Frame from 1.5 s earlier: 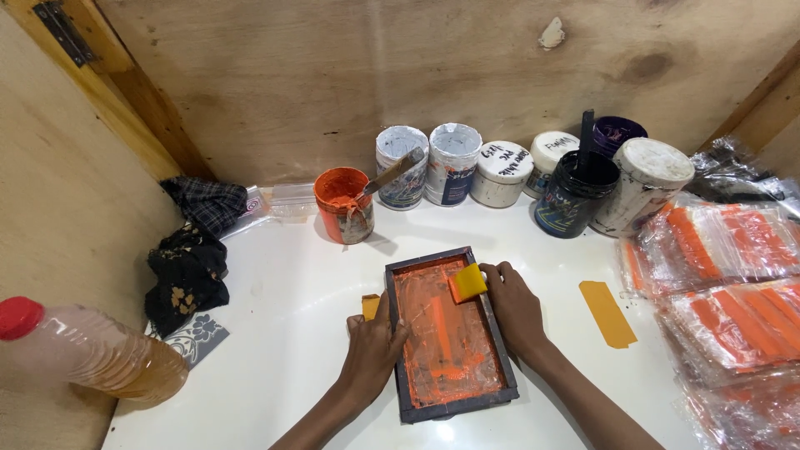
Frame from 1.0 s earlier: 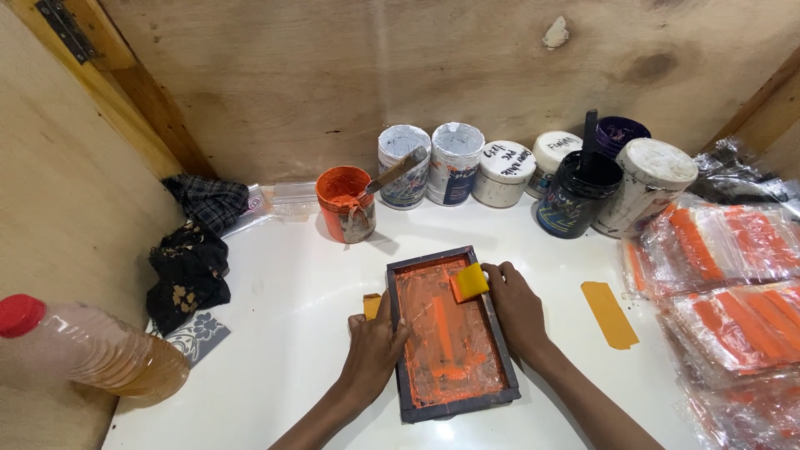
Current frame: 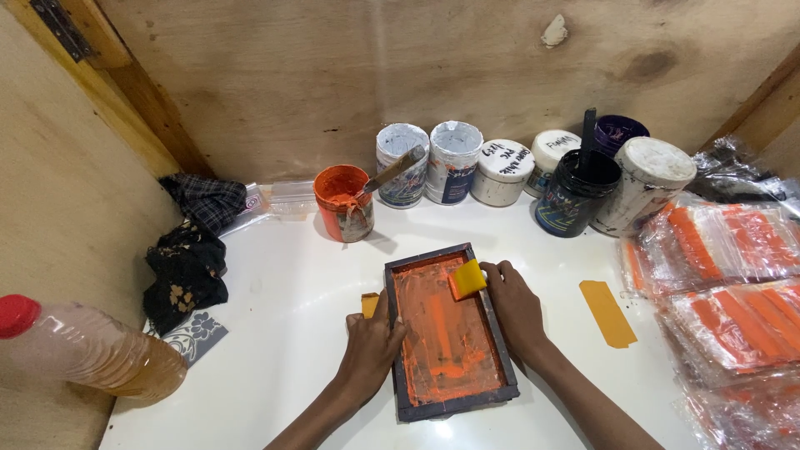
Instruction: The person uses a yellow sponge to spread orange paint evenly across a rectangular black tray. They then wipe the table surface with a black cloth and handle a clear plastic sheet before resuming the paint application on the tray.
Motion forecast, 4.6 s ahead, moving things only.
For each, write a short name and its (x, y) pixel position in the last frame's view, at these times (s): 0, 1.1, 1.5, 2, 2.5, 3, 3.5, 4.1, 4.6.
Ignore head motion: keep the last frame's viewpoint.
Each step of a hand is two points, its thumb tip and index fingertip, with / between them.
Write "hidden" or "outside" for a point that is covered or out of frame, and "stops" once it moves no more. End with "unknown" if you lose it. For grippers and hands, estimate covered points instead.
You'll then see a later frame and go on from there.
black rectangular screen tray with orange paint: (449, 331) (439, 322) (391, 297) (362, 295) (381, 308) (421, 328) (498, 281) (465, 318) (463, 321)
yellow sponge squeegee: (466, 279) (456, 267) (414, 241) (386, 238) (406, 253) (444, 276) (520, 240) (485, 273) (484, 277)
left hand: (398, 318)/(405, 291) (387, 310)/(395, 281) (336, 290)/(339, 312) (308, 282)/(320, 261) (327, 290)/(337, 261) (374, 310)/(365, 266) (363, 309)/(371, 284) (410, 351)/(408, 304) (447, 414)/(433, 373)
right hand: (475, 303)/(480, 268) (486, 293)/(484, 266) (491, 286)/(485, 269) (469, 322)/(461, 289) (471, 298)/(461, 275) (464, 314)/(461, 287) (538, 276)/(538, 252) (501, 309)/(501, 296) (504, 312)/(507, 309)

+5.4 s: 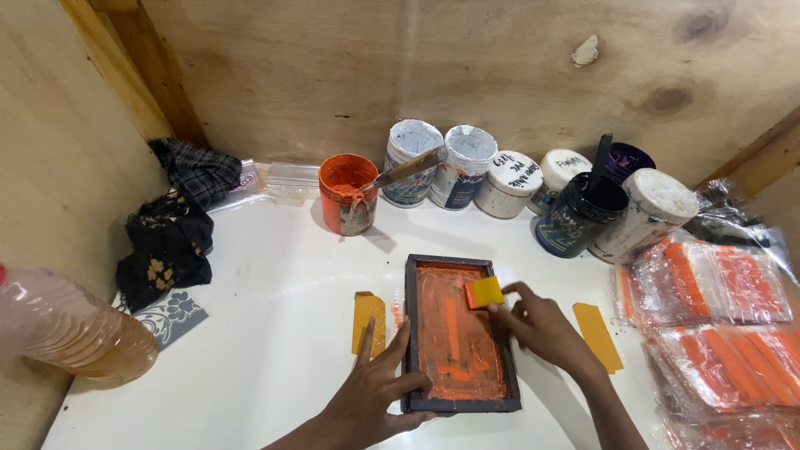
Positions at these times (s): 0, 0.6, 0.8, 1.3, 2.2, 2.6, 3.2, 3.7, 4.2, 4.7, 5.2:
yellow sponge squeegee: (484, 292) (477, 288) (475, 276) (460, 278) (446, 338) (448, 364) (494, 291) stops
clear plastic sheet with orange stripes: (398, 314) (398, 314) (398, 314) (398, 314) (398, 314) (398, 314) (398, 314) (398, 314) (386, 326) (391, 328) (399, 326)
left hand: (434, 419)/(424, 391) (432, 422)/(423, 397) (434, 421)/(424, 396) (431, 421)/(423, 396) (430, 421)/(425, 393) (428, 420)/(424, 394) (434, 416)/(424, 392) (422, 396)/(415, 348) (379, 357)/(392, 359) (382, 354)/(387, 361) (381, 358)/(385, 358)
right hand: (492, 308)/(499, 300) (491, 287)/(492, 287) (489, 281)/(490, 270) (471, 285)/(468, 275) (471, 346)/(456, 334) (473, 372)/(458, 356) (505, 291)/(506, 272) (493, 317)/(492, 287) (495, 316)/(493, 288) stops

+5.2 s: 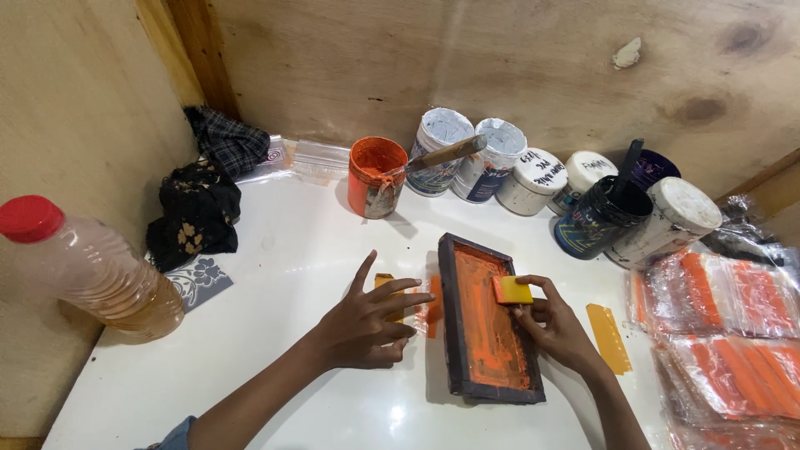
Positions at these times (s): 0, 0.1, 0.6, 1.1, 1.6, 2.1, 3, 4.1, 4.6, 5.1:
black rectangular screen tray with orange paint: (489, 319) (497, 317) (540, 295) (498, 314) (494, 316) (491, 316) (491, 315) stops
yellow sponge squeegee: (512, 290) (517, 288) (567, 272) (527, 283) (518, 282) (518, 282) (504, 255) (477, 312) (499, 345) (488, 340)
left hand: (400, 340)/(404, 340) (399, 340)/(403, 340) (399, 331)/(394, 331) (412, 346)/(419, 337) (451, 395)/(459, 353) (449, 389)/(459, 356) (462, 401)/(457, 306) (458, 395)/(453, 306) stops
right hand: (516, 310)/(515, 285) (521, 308)/(520, 285) (568, 293)/(571, 268) (532, 304)/(531, 277) (525, 306)/(525, 275) (520, 305)/(520, 276) (510, 256)/(511, 248) (492, 320)/(490, 314) (510, 344)/(505, 327) (491, 339)/(496, 319)

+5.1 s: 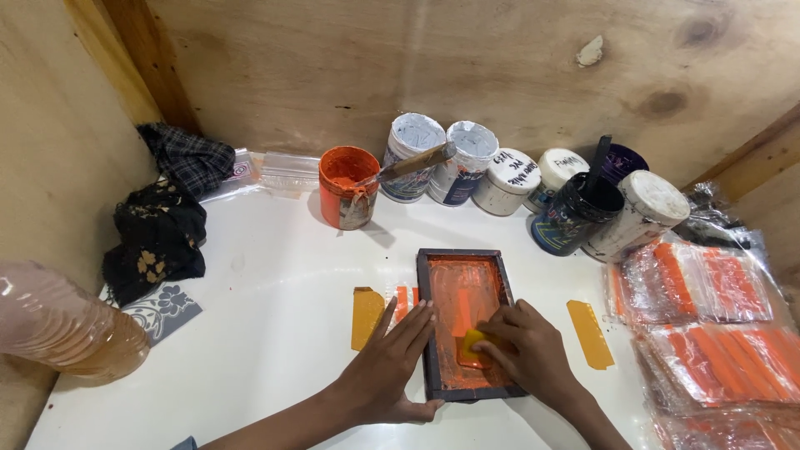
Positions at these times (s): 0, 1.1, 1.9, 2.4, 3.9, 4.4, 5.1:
black rectangular screen tray with orange paint: (468, 323) (470, 325) (469, 324) (469, 323) (515, 323) (369, 348) (249, 277)
yellow sponge squeegee: (472, 347) (494, 266) (496, 283) (497, 284) (534, 287) (395, 292) (290, 234)
clear plastic sheet with orange stripes: (405, 301) (405, 301) (401, 316) (402, 317) (382, 285) (214, 141) (164, 127)
left hand: (444, 408)/(437, 319) (421, 338)/(412, 290) (393, 277)/(384, 290) (390, 280)/(381, 285) (362, 239)/(361, 242) (130, 131)/(133, 143) (62, 110)/(73, 128)
right hand: (476, 346)/(479, 325) (500, 261)/(504, 257) (497, 292)/(510, 269) (508, 306)/(505, 264) (539, 309)/(534, 277) (405, 314)/(397, 282) (294, 255)/(294, 221)

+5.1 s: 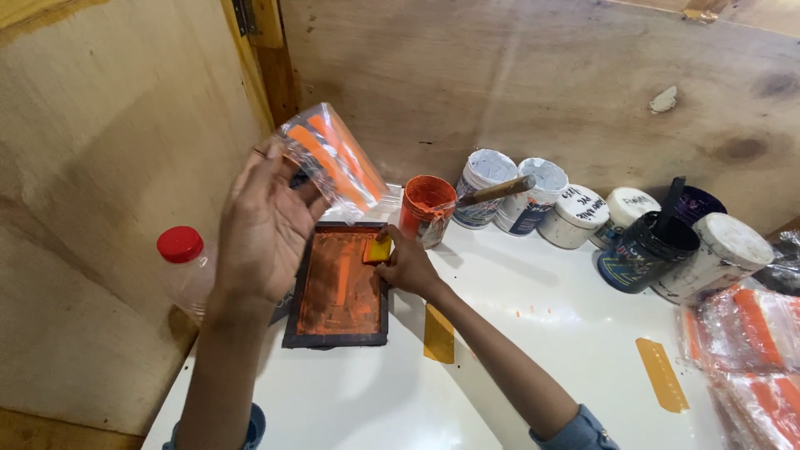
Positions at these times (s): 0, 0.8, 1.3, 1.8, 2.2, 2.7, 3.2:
clear plastic sheet with orange stripes: (332, 159) (494, 302) (645, 373) outside outside outside hidden
left hand: (280, 146)/(282, 158) (455, 249)/(480, 240) (514, 325)/(512, 331) (483, 312)/(486, 316) (477, 308)/(481, 310) (407, 236)/(404, 225) (313, 223)/(310, 208)
right hand: (376, 269)/(379, 240) (559, 307)/(526, 290) (740, 374)/(712, 356) outside outside outside (703, 438)/(680, 410)

